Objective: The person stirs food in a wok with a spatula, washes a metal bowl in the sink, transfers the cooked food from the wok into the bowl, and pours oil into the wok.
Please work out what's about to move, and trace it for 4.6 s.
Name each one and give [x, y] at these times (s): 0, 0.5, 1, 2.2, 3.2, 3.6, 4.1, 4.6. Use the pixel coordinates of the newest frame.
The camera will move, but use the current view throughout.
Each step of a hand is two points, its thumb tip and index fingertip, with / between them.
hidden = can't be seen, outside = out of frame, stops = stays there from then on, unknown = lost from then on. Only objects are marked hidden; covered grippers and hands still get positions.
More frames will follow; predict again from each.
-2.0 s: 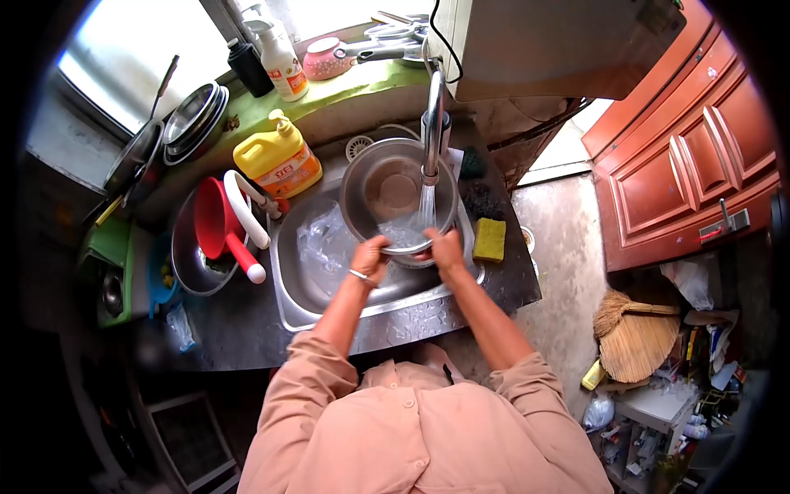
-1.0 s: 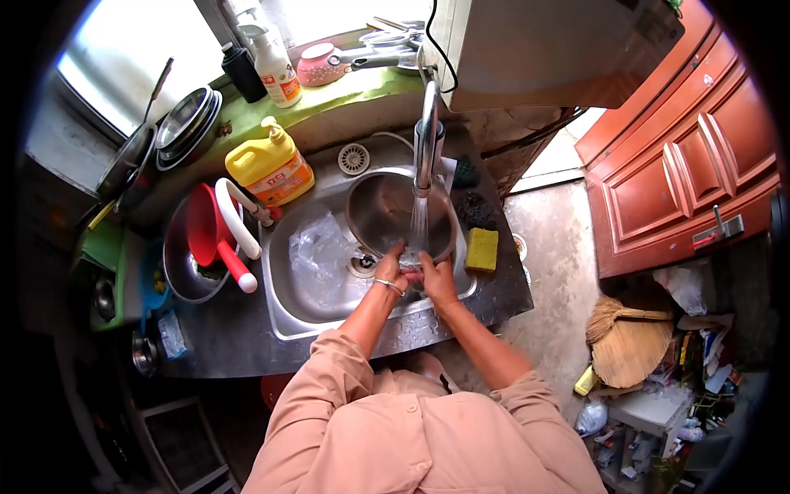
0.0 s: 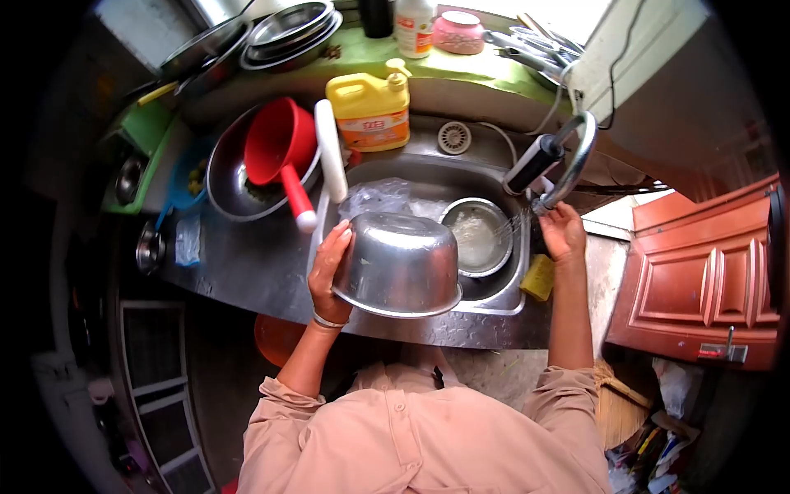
stainless steel bowl: [397, 264] [262, 380] outside [130, 458] [107, 396] [104, 401] [97, 396] [90, 388]
metal spatula with black handle: hidden hidden hidden hidden [78, 343] [78, 343] [74, 340] [64, 329]
left hand: [353, 255]/[350, 232] [230, 396]/[225, 376] outside [143, 474]/[135, 467] [118, 422]/[108, 417] [118, 418]/[114, 419] [106, 413]/[104, 414] [97, 404]/[95, 405]
right hand: [558, 201]/[553, 195] [462, 271]/[457, 251] [261, 476]/[239, 455] [141, 453]/[149, 456] [111, 384]/[114, 379] [94, 382]/[101, 381] [76, 340]/[75, 339] [59, 324]/[58, 319]

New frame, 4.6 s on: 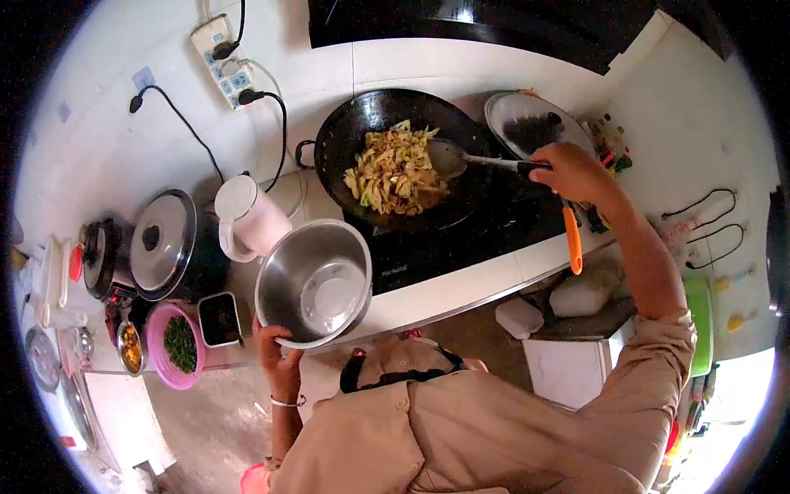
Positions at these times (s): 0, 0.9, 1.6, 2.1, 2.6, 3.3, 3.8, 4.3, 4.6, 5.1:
stainless steel bowl: [314, 283] [304, 223] [372, 154] [331, 164] [310, 180] [369, 162] [330, 172] [331, 176] [349, 172] [355, 169]
metal spatula with black handle: [486, 162] [425, 157] [445, 149] [498, 159] [417, 168] [451, 152] [498, 154] [424, 159] [448, 139] [491, 139]
left hand: [301, 344]/[286, 334] [286, 288]/[268, 277] [363, 190]/[343, 177] [318, 215]/[295, 203] [290, 237]/[275, 221] [357, 200]/[335, 187] [318, 223]/[295, 213] [317, 230]/[296, 218] [337, 215]/[317, 205] [343, 209]/[321, 199]
right hand: [534, 172]/[537, 160] [450, 168]/[449, 174] [503, 175]/[500, 147] [530, 159]/[539, 163] [446, 177]/[448, 190] [505, 186]/[505, 158] [521, 162]/[529, 162] [448, 172]/[443, 176] [483, 170]/[480, 160] [533, 169]/[535, 158]

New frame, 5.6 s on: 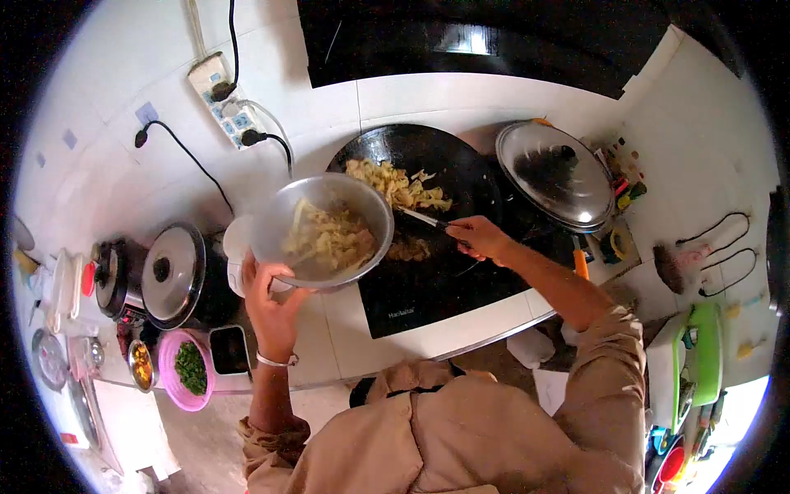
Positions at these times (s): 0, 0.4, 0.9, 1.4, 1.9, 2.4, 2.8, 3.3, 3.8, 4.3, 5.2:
stainless steel bowl: [322, 231] [341, 235] [372, 221] [335, 232] [345, 233] [365, 226] [323, 229] [329, 241] [366, 228] [346, 232] [362, 224]
metal spatula with black handle: [420, 217] [447, 197] [464, 202] [463, 209] [437, 195] [461, 208] [506, 236] [426, 211] [466, 206] [500, 226] [453, 202]
left hand: [303, 290]/[286, 278] [325, 289]/[304, 277] [362, 260]/[342, 248] [323, 286]/[302, 276] [334, 287]/[313, 277] [356, 262]/[334, 254] [312, 286]/[290, 277] [311, 296]/[293, 288] [356, 268]/[335, 259] [333, 286]/[312, 276] [352, 266]/[332, 254]
right hand: [451, 228]/[451, 238] [476, 224]/[471, 224] [515, 257]/[516, 228] [495, 224]/[497, 226] [466, 229]/[464, 220] [521, 264]/[519, 230] [542, 232]/[544, 237] [447, 228]/[444, 227] [516, 258]/[516, 224] [526, 235]/[529, 232] [507, 255]/[506, 222]

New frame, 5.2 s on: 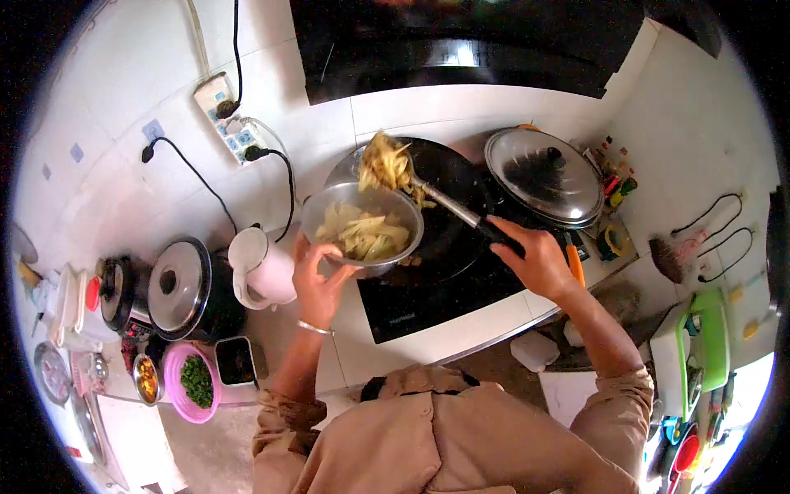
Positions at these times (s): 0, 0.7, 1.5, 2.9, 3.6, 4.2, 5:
stainless steel bowl: [362, 228] [308, 237] [323, 238] [336, 248] [330, 251] [350, 234] [323, 246]
metal spatula with black handle: [444, 201] [482, 233] [462, 219] [465, 185] [417, 216] [439, 190] [435, 219]
left hand: [353, 269]/[334, 258] [293, 291]/[277, 281] [305, 293]/[289, 280] [323, 300]/[306, 292] [315, 305]/[299, 299] [339, 280]/[319, 270] [309, 298]/[293, 292]
right hand: [498, 247]/[494, 217] [521, 219]/[512, 217] [491, 232]/[496, 233] [495, 201]/[493, 184] [448, 231]/[443, 226] [491, 235]/[488, 205] [471, 232]/[468, 225]

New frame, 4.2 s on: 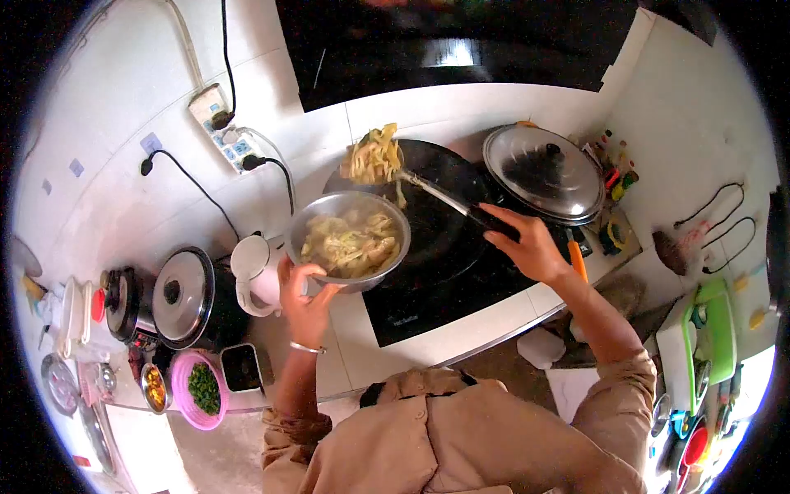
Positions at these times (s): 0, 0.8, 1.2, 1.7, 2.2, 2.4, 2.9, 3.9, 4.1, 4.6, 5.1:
stainless steel bowl: [348, 240] [320, 254] [330, 252] [345, 241] [313, 293] [309, 311] [347, 327] [366, 322] [363, 322] [332, 328] [315, 345]
metal spatula with black handle: [434, 193] [433, 222] [413, 195] [448, 187] [400, 191] [423, 231] [414, 217] [408, 224] [410, 260] [399, 258] [456, 241]
left hand: [339, 286]/[318, 276] [309, 305]/[293, 299] [320, 301]/[302, 295] [336, 291]/[315, 281] [299, 347]/[282, 343] [300, 365]/[283, 360] [335, 375]/[317, 368] [361, 363]/[342, 354] [355, 363]/[339, 355] [329, 370]/[312, 366] [323, 380]/[307, 376]
right hand: [488, 236]/[484, 206] [470, 233]/[467, 226] [447, 225]/[444, 206] [517, 236]/[506, 206] [449, 215]/[434, 194] [475, 226]/[452, 216] [450, 225]/[440, 217] [454, 237]/[429, 221] [464, 267]/[436, 252] [478, 297]/[468, 266] [489, 272]/[492, 250]

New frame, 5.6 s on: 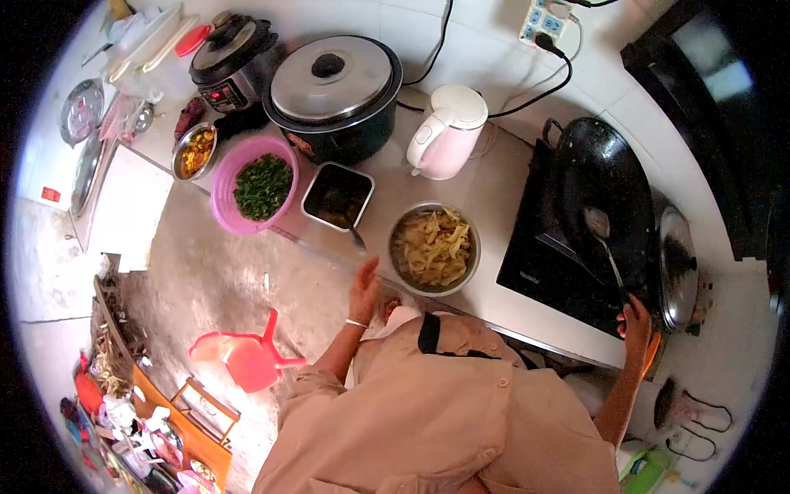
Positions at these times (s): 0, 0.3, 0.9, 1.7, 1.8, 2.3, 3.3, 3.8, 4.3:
rectangular metal oil container: [338, 196] [338, 196] [338, 203] [531, 159] [552, 156] [627, 174] [634, 193] [635, 198] [643, 191]
steel ladle: [352, 230] [352, 230] [362, 228] [610, 212] [635, 212] [666, 268] [660, 275] stops
left hand: [383, 276]/[375, 261] [329, 226]/[330, 231] [332, 227]/[336, 231] [501, 163]/[494, 172] [525, 160]/[517, 169] [614, 176]/[606, 178] [625, 189]/[624, 188] [626, 191]/[625, 191] [639, 184]/[633, 186]
right hand: [627, 305]/[631, 294] [513, 269]/[519, 240] [362, 238]/[364, 229] [649, 298]/[645, 287] [667, 302]/[662, 289] [673, 322]/[669, 311] [669, 326]/[665, 317] [666, 329]/[661, 321] [665, 332]/[661, 322]

